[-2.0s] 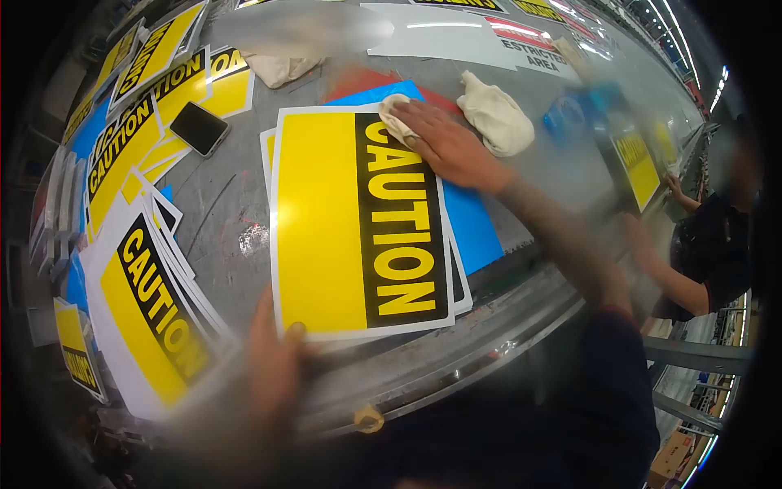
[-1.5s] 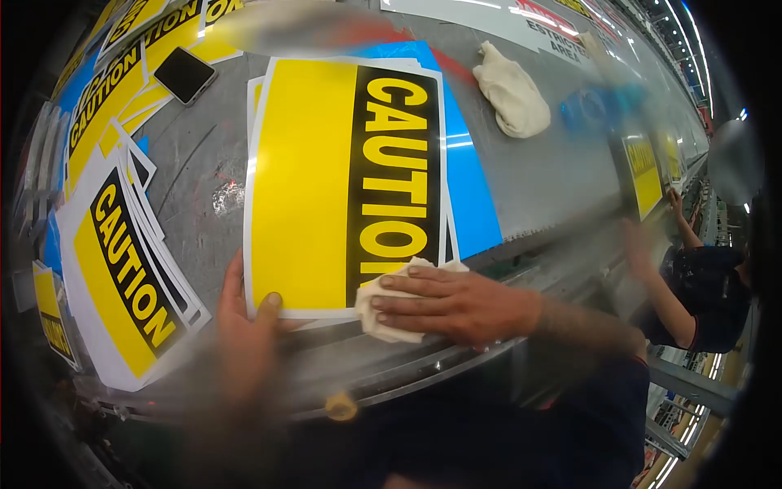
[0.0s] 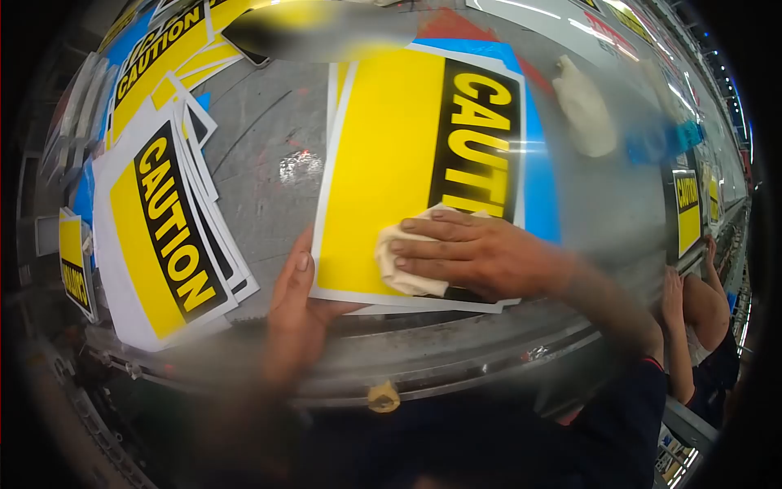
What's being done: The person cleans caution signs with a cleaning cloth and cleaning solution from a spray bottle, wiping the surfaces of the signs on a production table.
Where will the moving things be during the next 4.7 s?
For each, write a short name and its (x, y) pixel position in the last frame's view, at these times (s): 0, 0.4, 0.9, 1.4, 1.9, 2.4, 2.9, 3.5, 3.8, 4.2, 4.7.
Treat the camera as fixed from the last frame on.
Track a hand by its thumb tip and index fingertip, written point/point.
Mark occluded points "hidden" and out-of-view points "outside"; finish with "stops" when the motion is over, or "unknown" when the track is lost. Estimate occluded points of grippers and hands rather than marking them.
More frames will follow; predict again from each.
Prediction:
yellow CAUTION sign: (418, 174) (421, 164) (422, 177) (426, 172) (428, 167) (430, 167) (411, 172) (396, 156) (395, 158) (393, 154) (390, 147)
cream cleaning cloth: (418, 254) (354, 286) (472, 169) (487, 176) (494, 188) (499, 286) (501, 98) (423, 175) (419, 151) (396, 220) (397, 214)
left hand: (302, 252)/(322, 222) (264, 247)/(322, 222) (342, 277)/(324, 226) (340, 279)/(317, 226) (337, 279)/(312, 230) (334, 282)/(309, 233) (282, 262)/(290, 218) (350, 258)/(346, 233) (350, 261)/(342, 236) (347, 258)/(341, 228) (330, 242)/(345, 217)
right hand: (438, 281)/(390, 265) (375, 327)/(325, 312) (494, 200)/(464, 169) (508, 203)/(477, 177) (511, 215)/(486, 192) (512, 312)/(482, 305) (512, 123)/(493, 89) (442, 198)/(405, 158) (433, 180)/(400, 140) (421, 232)/(384, 203) (427, 226)/(385, 198)

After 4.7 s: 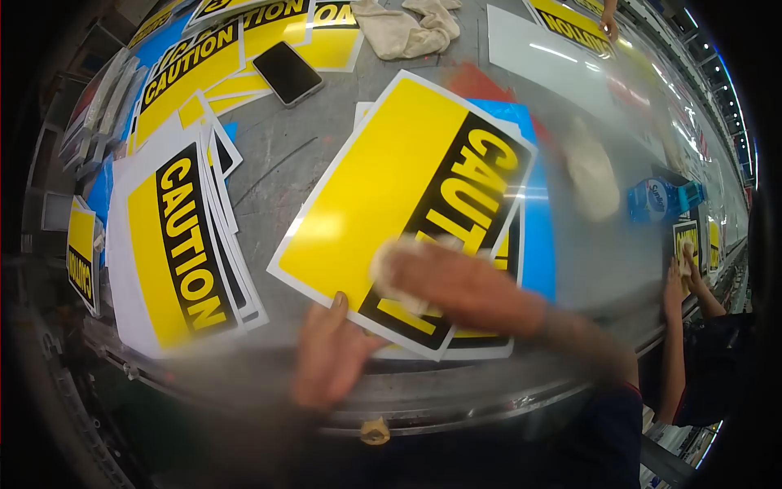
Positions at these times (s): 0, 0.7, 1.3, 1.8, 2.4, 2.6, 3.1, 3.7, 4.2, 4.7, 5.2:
yellow CAUTION sign: (406, 208) (414, 209) (405, 222) (401, 222) (405, 221) (406, 221) (400, 226) (396, 225) (399, 224) (398, 224) (448, 169)
cream cleaning cloth: (406, 271) (405, 293) (448, 197) (484, 145) (501, 191) (490, 216) (457, 320) (503, 148) (464, 185) (391, 285) (482, 150)
left hand: (342, 291)/(357, 268) (346, 296)/(360, 272) (359, 312)/(348, 284) (356, 311)/(348, 301) (357, 314)/(346, 289) (358, 312)/(346, 285) (360, 313)/(350, 281) (358, 311)/(346, 280) (359, 312)/(350, 282) (321, 292)/(356, 271) (330, 299)/(344, 263)
right hand: (431, 283)/(396, 257) (427, 300)/(389, 285) (461, 225)/(435, 187) (476, 179)/(460, 138) (508, 226)/(494, 183) (507, 233)/(493, 194) (476, 303)/(457, 273) (489, 190)/(469, 152) (458, 227)/(437, 187) (394, 315)/(372, 278) (477, 179)/(475, 131)

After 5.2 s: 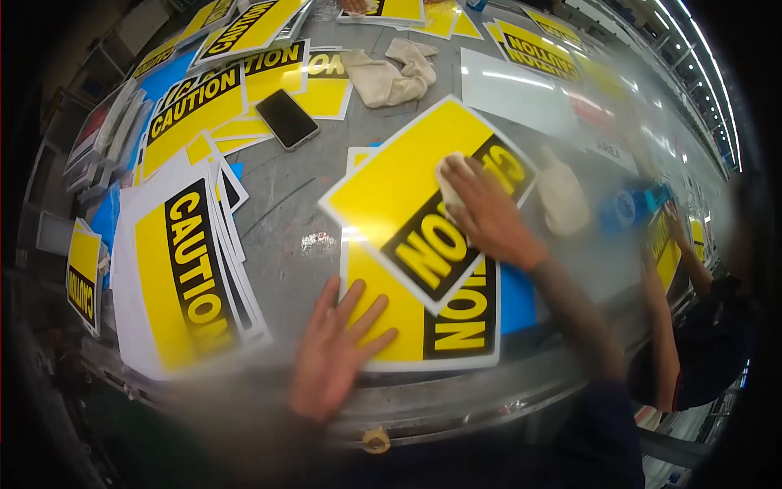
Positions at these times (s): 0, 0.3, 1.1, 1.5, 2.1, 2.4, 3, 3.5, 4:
yellow CAUTION sign: (428, 202) (428, 220) (421, 231) (403, 234) (410, 237) (407, 244) (408, 230) (404, 244) (408, 250)
cream cleaning cloth: (456, 183) (448, 210) (400, 274) (471, 164) (363, 207) (412, 145) (375, 316) (466, 178) (417, 253)
left hand: (331, 314)/(342, 285) (295, 315)/(278, 283) (327, 296)/(355, 279) (356, 297)/(367, 276) (371, 307)/(360, 278) (375, 310)/(362, 275) (326, 285)/(360, 272) (341, 290)/(355, 274) (360, 295)/(358, 272)
right hand: (453, 208)/(450, 168) (441, 250)/(435, 200) (414, 305)/(384, 270) (461, 189)/(455, 153) (375, 231)/(353, 198) (397, 176)/(386, 144) (399, 349)/(356, 320) (466, 200)/(455, 163) (420, 290)/(400, 249)

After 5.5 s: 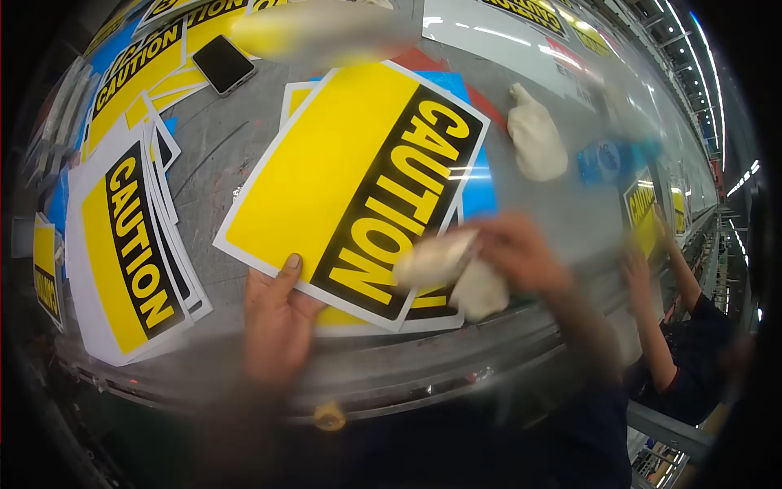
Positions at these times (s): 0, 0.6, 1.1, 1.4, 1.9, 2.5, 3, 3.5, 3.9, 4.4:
yellow CAUTION sign: (352, 189) (353, 184) (350, 184) (351, 189) (351, 190) (358, 194) (357, 184) (100, 266) (114, 267) (132, 255)
cream cleaning cloth: (452, 271) (436, 263) (497, 212) (442, 255) (468, 273) (400, 253) (527, 270) (530, 216) stops
left hand: (295, 255)/(287, 228) (295, 256)/(287, 233) (295, 258)/(287, 234) (297, 258)/(288, 233) (295, 259)/(289, 234) (298, 259)/(294, 236) (263, 268)/(265, 229) (104, 356)/(96, 336) (107, 350)/(120, 340) (223, 356)/(206, 326)
right hand: (466, 245)/(441, 227) (431, 296)/(398, 281) (511, 212)/(491, 187) (433, 282)/(395, 270) (494, 261)/(469, 243) (378, 308)/(347, 300) (543, 249)/(527, 237) (563, 185)/(550, 160) (574, 187)/(559, 163) (581, 193)/(560, 160)

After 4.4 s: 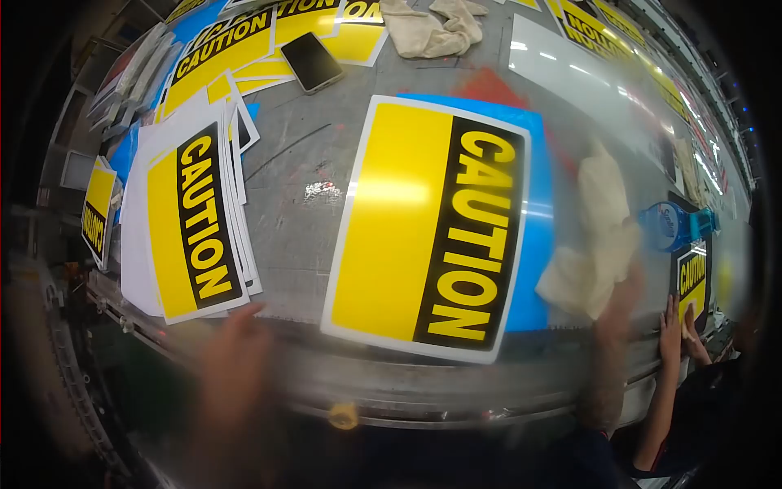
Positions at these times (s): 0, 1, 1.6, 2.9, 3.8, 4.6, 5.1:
cream cleaning cloth: (584, 275) (586, 283) (486, 256) (515, 276) (513, 291) (520, 297) (539, 306)
left hand: (262, 336)/(253, 305) (374, 321)/(338, 251) (389, 327)/(393, 270) (394, 330)/(389, 266) (393, 328)/(389, 267) (363, 339)/(368, 265) (462, 397)/(502, 362)
right hand: (634, 257)/(621, 220) (601, 303)/(604, 263) (452, 292)/(422, 262) (493, 300)/(467, 271) (482, 330)/(453, 302) (564, 313)/(603, 253) (657, 208)/(660, 172)

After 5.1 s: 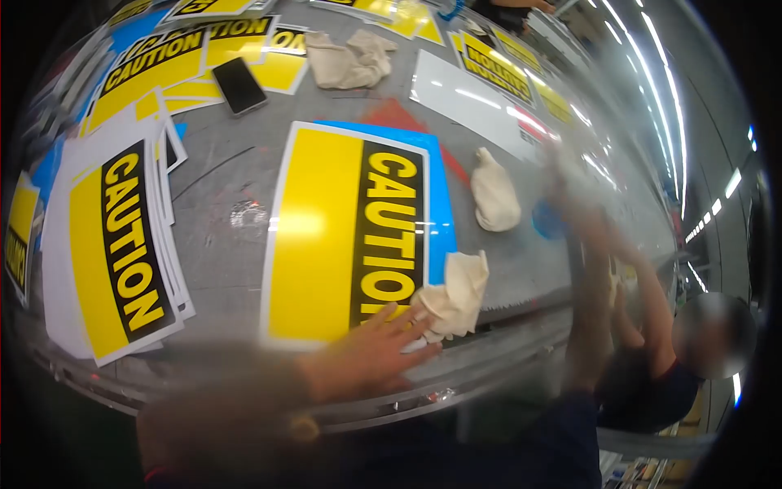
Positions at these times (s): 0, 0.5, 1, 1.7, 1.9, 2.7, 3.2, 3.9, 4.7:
cream cleaning cloth: (452, 297) (452, 297) (452, 297) (452, 297) (452, 297) (408, 268) (374, 175) (316, 206) (355, 159)
small whitish spray bottle: hidden (453, 219) (417, 246) (589, 219) hidden hidden hidden hidden hidden
left hand: (408, 383)/(435, 342) (399, 427)/(416, 419) (402, 417)/(415, 410) (393, 413)/(420, 406) (368, 364)/(396, 357) (289, 321)/(269, 243) (290, 326)/(273, 245) (293, 325)/(253, 236) (292, 325)/(278, 245)
right hand: (545, 197)/(546, 170) (447, 256)/(445, 219) (407, 280)/(401, 234) (592, 215)/(594, 206) (594, 223)/(592, 213) (411, 293)/(399, 251) (358, 220)/(347, 187) (306, 216)/(284, 180) (340, 181)/(336, 137)

